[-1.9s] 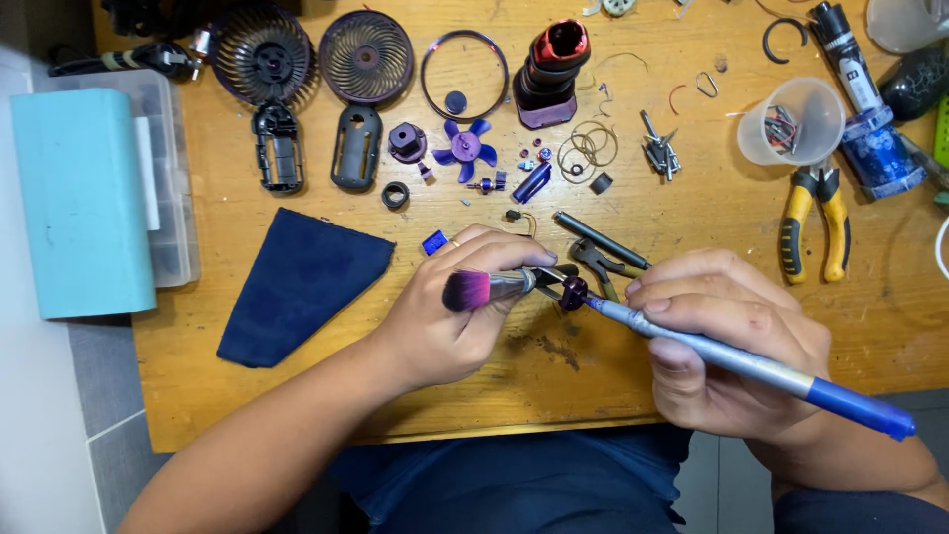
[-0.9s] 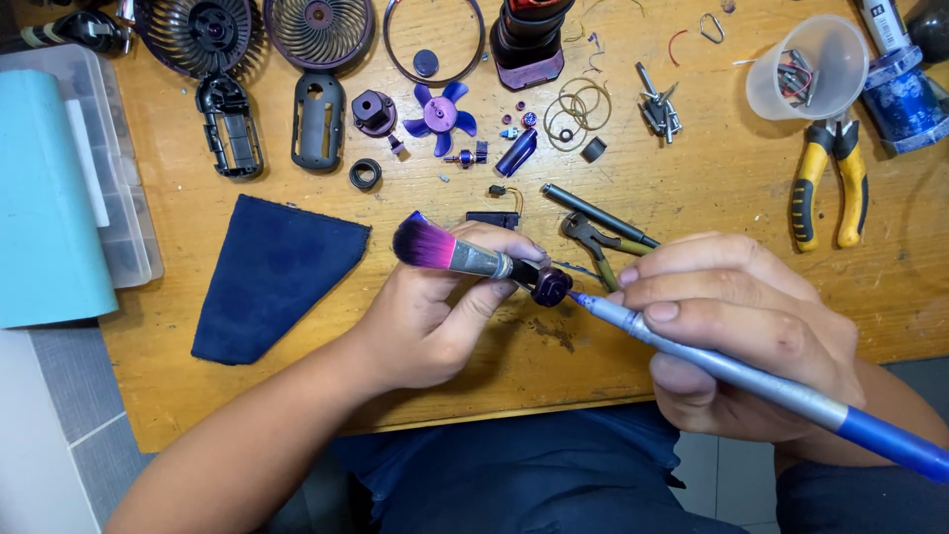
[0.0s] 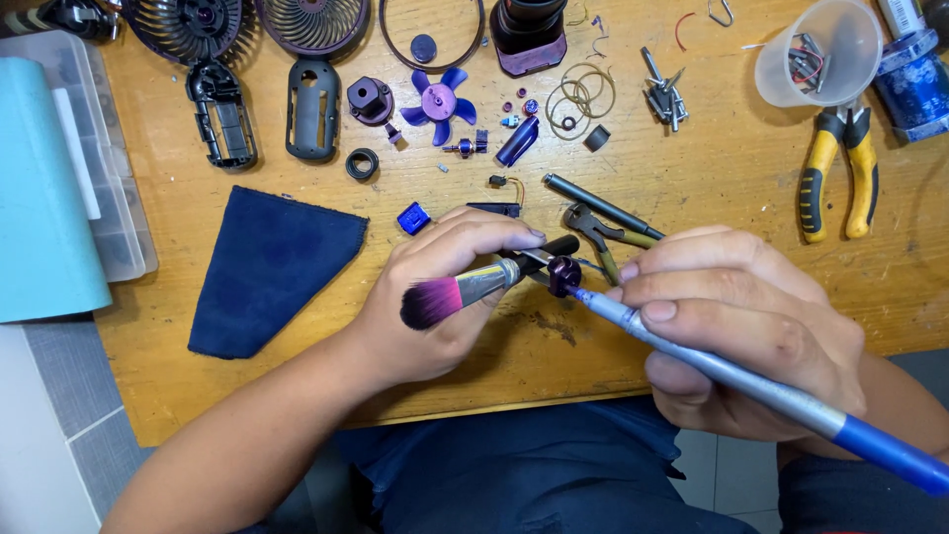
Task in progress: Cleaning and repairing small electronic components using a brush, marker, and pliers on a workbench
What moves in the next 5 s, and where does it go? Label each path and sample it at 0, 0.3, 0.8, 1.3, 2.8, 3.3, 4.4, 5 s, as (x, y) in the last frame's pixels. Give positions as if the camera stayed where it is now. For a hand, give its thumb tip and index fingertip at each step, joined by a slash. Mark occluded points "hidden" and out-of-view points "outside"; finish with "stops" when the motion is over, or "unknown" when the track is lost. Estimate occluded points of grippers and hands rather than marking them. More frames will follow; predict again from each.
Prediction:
blue and silver marker: (756, 384) (761, 380) (758, 379) (754, 379) (754, 375) (755, 375) (758, 362) (764, 344)
pink-bristled makeup brush: (491, 277) (489, 276) (490, 275) (488, 273) (484, 272) (482, 270) (485, 275) (508, 306)
small dark purple round part: (562, 276) (564, 274) (564, 274) (562, 273) (560, 274) (557, 276) (559, 277) (576, 294)
right hand: (659, 359)/(656, 317) (666, 350)/(666, 307) (665, 353)/(662, 307) (666, 357)/(657, 311) (664, 354)/(655, 304) (668, 355)/(665, 310) (668, 346)/(662, 295) (679, 340)/(675, 302)

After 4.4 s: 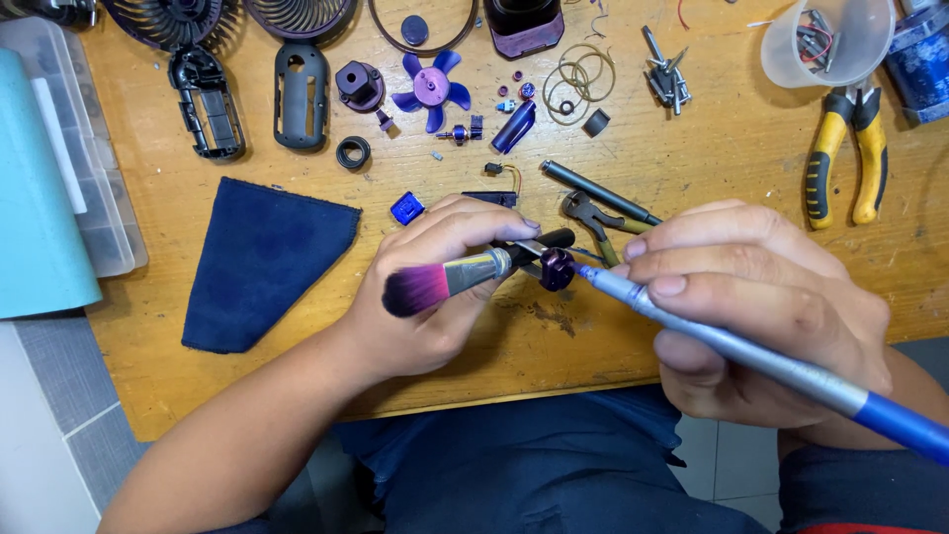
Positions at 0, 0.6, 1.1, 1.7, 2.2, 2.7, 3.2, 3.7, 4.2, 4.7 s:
blue and silver marker: (762, 357) (769, 338) (772, 322) (756, 263) (759, 263) (766, 267) (778, 272) (765, 247) (709, 313) (724, 304)
pink-bristled makeup brush: (479, 267) (503, 300) (500, 281) (508, 258) (517, 279) (520, 270) (482, 194) (494, 213) (509, 227) (520, 241)
metal tweezers: (526, 254) (541, 268) (539, 253) (526, 237) (524, 236) (529, 250) (501, 237) (494, 252) (502, 262) (510, 276)
small dark purple round part: (556, 268) (573, 287) (573, 266) (565, 241) (569, 243) (570, 253) (522, 177) (515, 167) (529, 182) (538, 194)
left hand: (505, 269)/(527, 233) (507, 257)/(532, 237) (503, 269)/(522, 222) (493, 248)/(503, 206) (481, 231)/(506, 213) (482, 238)/(508, 228) (493, 249)/(518, 233) (481, 252)/(504, 268) (489, 264)/(509, 284) (498, 276)/(512, 298)
right hand: (668, 340)/(662, 287) (679, 334)/(676, 294) (713, 327)/(705, 273) (691, 255)/(686, 215) (702, 265)/(695, 218) (708, 264)/(699, 219) (829, 328)/(779, 253) (705, 228)/(721, 192) (640, 296)/(642, 253) (639, 287)/(659, 237)

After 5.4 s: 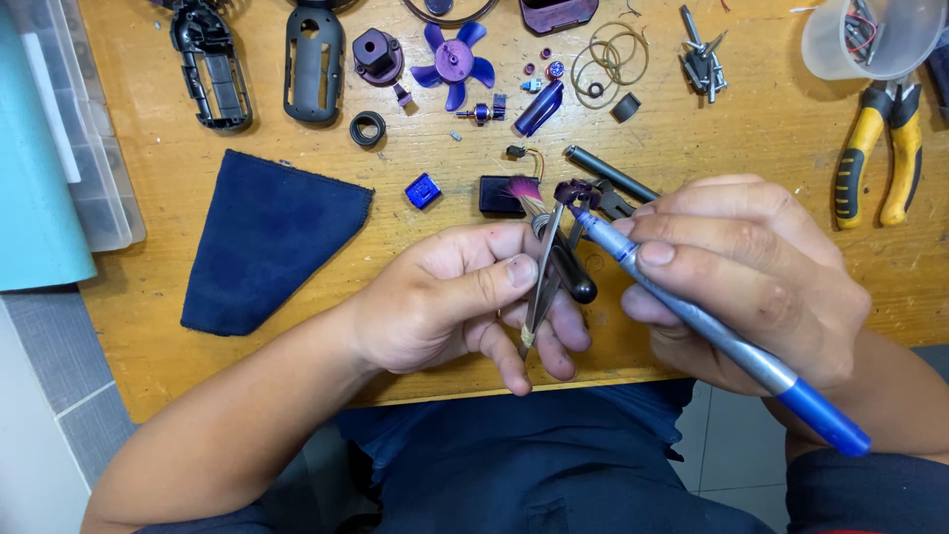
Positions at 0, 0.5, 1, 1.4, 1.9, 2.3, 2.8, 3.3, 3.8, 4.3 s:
blue and silver marker: (716, 328) (720, 332) (728, 330) (725, 338) (723, 341) (735, 341) (757, 341) (744, 343) (766, 346) (747, 343)
right hand: (635, 300)/(645, 252) (637, 302)/(649, 255) (644, 295)/(655, 255) (647, 307)/(662, 257) (643, 307)/(659, 259) (652, 305)/(671, 258) (671, 299)/(689, 257) (661, 305)/(674, 257) (681, 299)/(696, 262) (658, 304)/(669, 260)

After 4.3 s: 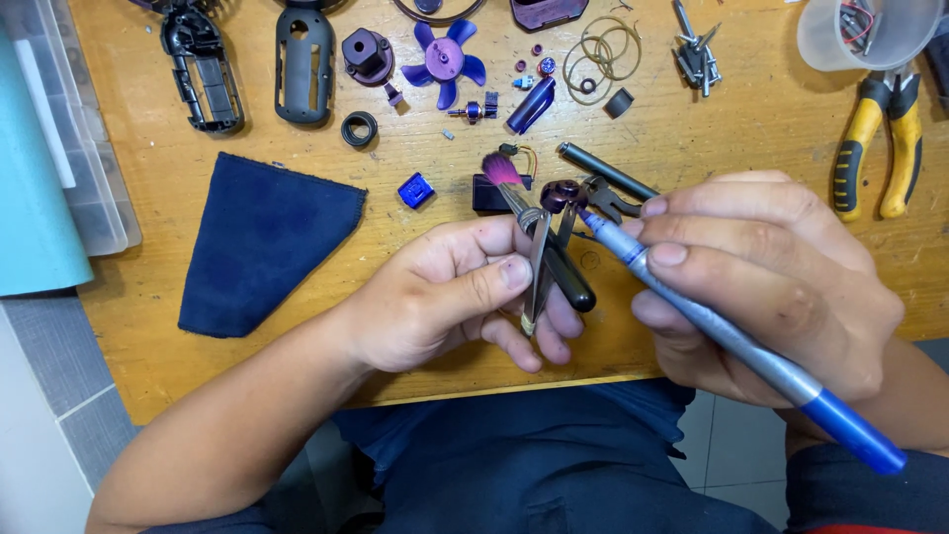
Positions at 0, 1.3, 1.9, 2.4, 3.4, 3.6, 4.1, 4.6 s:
blue and silver marker: (737, 340) (776, 291) (726, 355) (784, 228) (695, 243) (689, 234) (697, 229) (713, 222)
pink-bristled makeup brush: (537, 230) (539, 233) (534, 229) (542, 236) (551, 212) (549, 202) (548, 199) (553, 183)
metal tweezers: (537, 271) (534, 276) (531, 274) (540, 275) (529, 261) (529, 247) (533, 239) (531, 227)
small dark purple round part: (560, 196) (567, 207) (562, 201) (581, 231) (597, 253) (593, 236) (591, 226) (598, 217)
left hand: (523, 274)/(546, 293) (523, 280)/(543, 296) (521, 277)/(544, 290) (526, 283)/(552, 293) (536, 290)/(537, 271) (531, 271)/(533, 255) (527, 261)/(525, 250) (507, 260)/(531, 205)
right hand: (647, 301)/(658, 257) (701, 270)/(704, 241) (645, 353)/(622, 281) (661, 266)/(730, 209) (599, 291)/(619, 224) (597, 273)/(608, 212) (595, 260)/(619, 205) (603, 256)/(641, 194)

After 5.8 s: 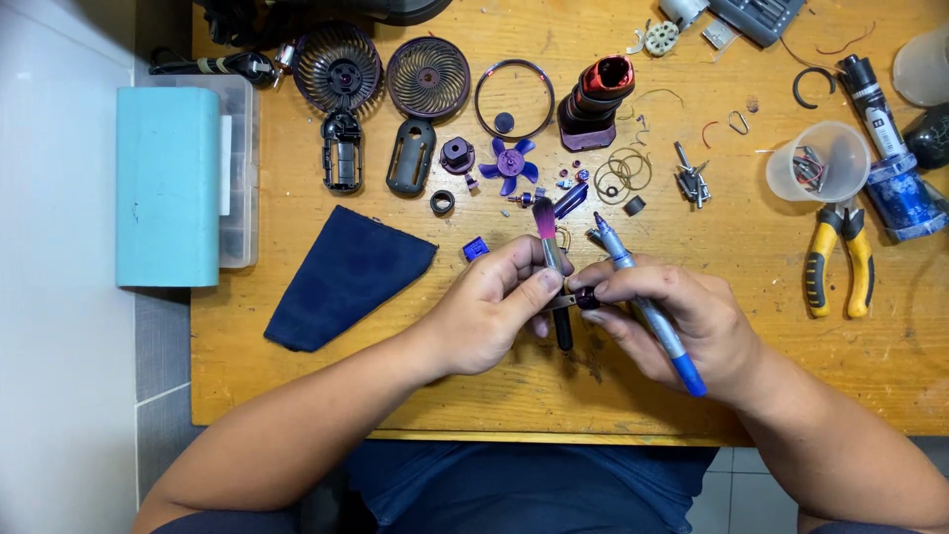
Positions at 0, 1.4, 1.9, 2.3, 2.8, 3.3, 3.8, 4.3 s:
blue and silver marker: (649, 306) (668, 305) (657, 316) (656, 316) (658, 324) (676, 320) (672, 321) (674, 329)
pink-bristled makeup brush: (553, 271) (556, 285) (548, 293) (547, 292) (549, 293) (551, 294) (553, 296) (556, 302)
metal tweezers: (558, 301) (574, 310) (571, 321) (573, 321) (576, 323) (579, 326) (584, 328) (586, 333)
small dark purple round part: (586, 298) (596, 304) (589, 317) (591, 315) (594, 318) (596, 321) (600, 323) (602, 330)
left hand: (558, 279)/(571, 276) (567, 317)/(573, 317) (567, 330)/(583, 321) (571, 333)/(584, 320) (573, 333)/(584, 323) (574, 336)/(586, 320) (576, 340)/(586, 322) (580, 346)/(592, 328)
right hand: (596, 320)/(603, 295) (605, 325)/(621, 293) (598, 336)/(612, 310) (598, 331)/(617, 313) (601, 340)/(629, 324) (600, 338)/(646, 319) (614, 333)/(647, 326) (621, 346)/(656, 342)

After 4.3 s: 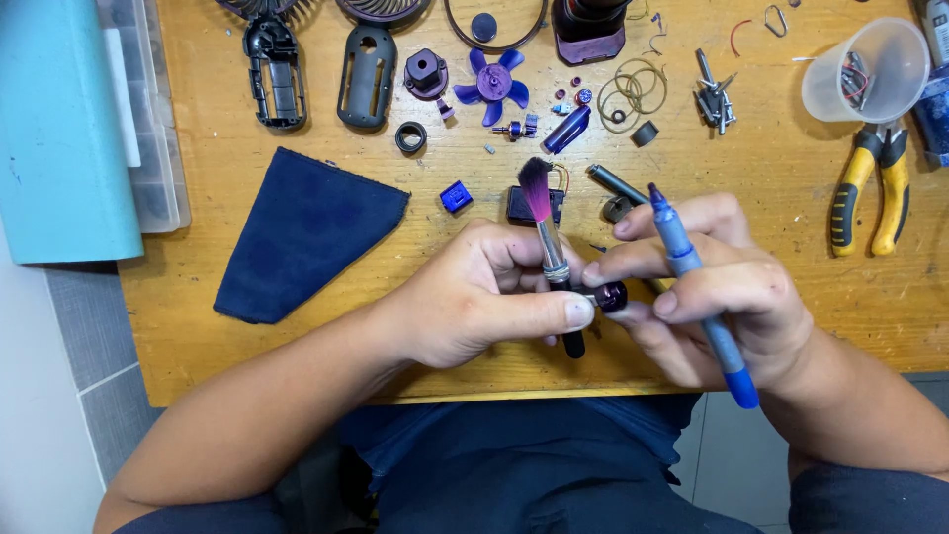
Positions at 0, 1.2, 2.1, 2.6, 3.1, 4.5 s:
blue and silver marker: (701, 297) (692, 274) (593, 242) stops
pink-bristled makeup brush: (553, 261) (553, 257) (499, 175) (576, 243) (574, 259) (561, 261)
metal tweezers: (589, 298) (586, 293) (547, 187) (553, 219) (544, 248) (543, 267)
small dark purple round part: (609, 295) (610, 286) (572, 160) (598, 188) (574, 216) (555, 219)
left hand: (583, 315)/(596, 291) (578, 310)/(605, 283) (539, 212)/(552, 161) (546, 242)/(571, 194) (547, 272)/(533, 239) (557, 280)/(552, 273)
right hand: (633, 315)/(678, 313) (624, 311)/(665, 288) (634, 209)/(655, 189) (607, 258)/(654, 187) (571, 267)/(566, 250) (571, 282)/(571, 249)

